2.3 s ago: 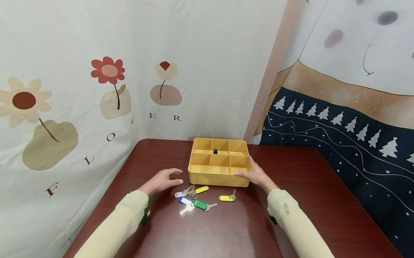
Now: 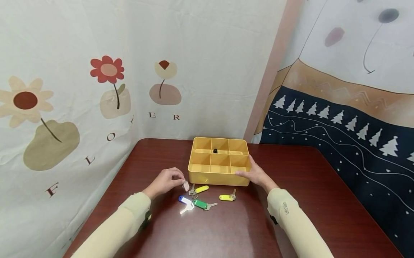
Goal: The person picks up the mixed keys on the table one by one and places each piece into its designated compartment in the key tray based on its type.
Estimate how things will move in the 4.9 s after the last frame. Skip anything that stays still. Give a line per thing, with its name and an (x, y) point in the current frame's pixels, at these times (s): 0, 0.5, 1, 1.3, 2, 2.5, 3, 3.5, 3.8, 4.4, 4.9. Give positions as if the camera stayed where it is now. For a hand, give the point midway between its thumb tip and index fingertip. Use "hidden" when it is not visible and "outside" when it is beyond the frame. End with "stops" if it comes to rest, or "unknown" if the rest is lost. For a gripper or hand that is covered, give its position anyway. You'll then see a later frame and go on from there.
key with pink tag: (186, 186) (185, 176) (188, 168) (189, 163) (200, 151) (201, 143) (201, 140) hidden hidden hidden hidden
left hand: (179, 183) (178, 174) (180, 164) (183, 159) (193, 146) (195, 138) (196, 136) (196, 134) (194, 134) (189, 135) (186, 138)

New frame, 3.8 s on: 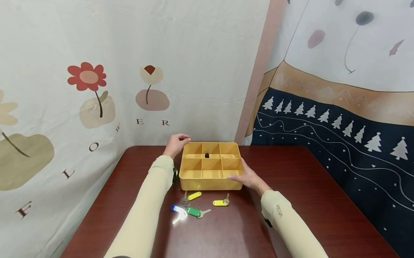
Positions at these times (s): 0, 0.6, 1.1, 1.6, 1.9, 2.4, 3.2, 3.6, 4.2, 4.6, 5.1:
key with blue tag: (179, 211) (179, 211) (179, 211) (179, 211) (179, 211) (179, 211) (179, 211) (179, 211) (181, 213) (178, 211) (179, 193)
left hand: (184, 139) (179, 140) (176, 144) (171, 150) (169, 158) (169, 179) (176, 204) (179, 210) (178, 212) (174, 206) (171, 188)

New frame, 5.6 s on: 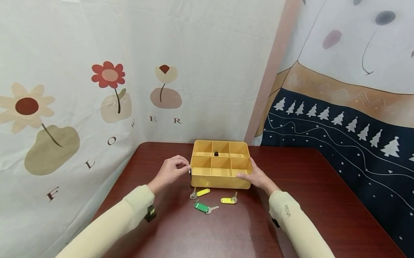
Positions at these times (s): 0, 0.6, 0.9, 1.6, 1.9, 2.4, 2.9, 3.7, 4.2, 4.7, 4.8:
key with blue tag: (190, 174) (197, 163) (200, 161) (203, 161) (203, 161) (202, 172) stops
left hand: (184, 169) (190, 157) (193, 156) (197, 155) (197, 156) (196, 156) (195, 156) (193, 160) (193, 167) (193, 179) (194, 182)

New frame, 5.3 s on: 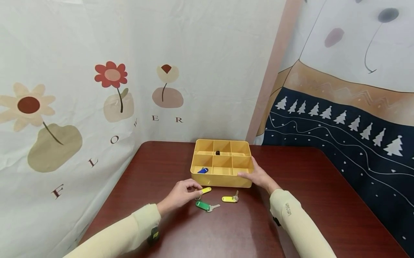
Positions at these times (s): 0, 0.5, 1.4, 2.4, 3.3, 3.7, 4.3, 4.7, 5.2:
key with green tag: (206, 206) (206, 206) (206, 206) (207, 206) (208, 190) (210, 181) (215, 169) (219, 162) (220, 160)
left hand: (197, 192) (200, 203) (203, 210) (201, 207) (201, 184) (205, 175) (209, 164) (214, 156) (215, 154)

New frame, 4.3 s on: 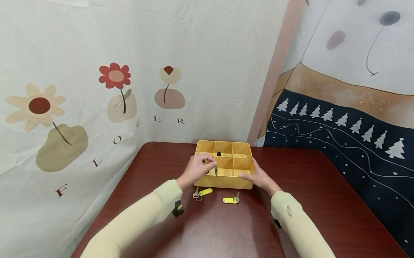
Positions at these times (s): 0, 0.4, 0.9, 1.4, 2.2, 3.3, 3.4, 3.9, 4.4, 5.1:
key with green tag: (216, 170) (220, 162) (221, 161) (222, 161) (224, 173) stops
left hand: (211, 165) (215, 157) (217, 154) (218, 156) (217, 155) (210, 159) (208, 160) (194, 168) (191, 179) (191, 190)

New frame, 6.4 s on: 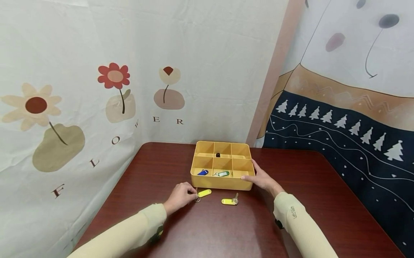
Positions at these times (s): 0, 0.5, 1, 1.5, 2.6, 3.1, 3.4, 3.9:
key with yellow tag: (202, 193) (202, 194) (200, 191) (204, 184) (220, 164) (229, 160) (234, 158) (241, 160)
left hand: (192, 197) (192, 197) (193, 187) (197, 181) (214, 160) (224, 155) (230, 153) (237, 155)

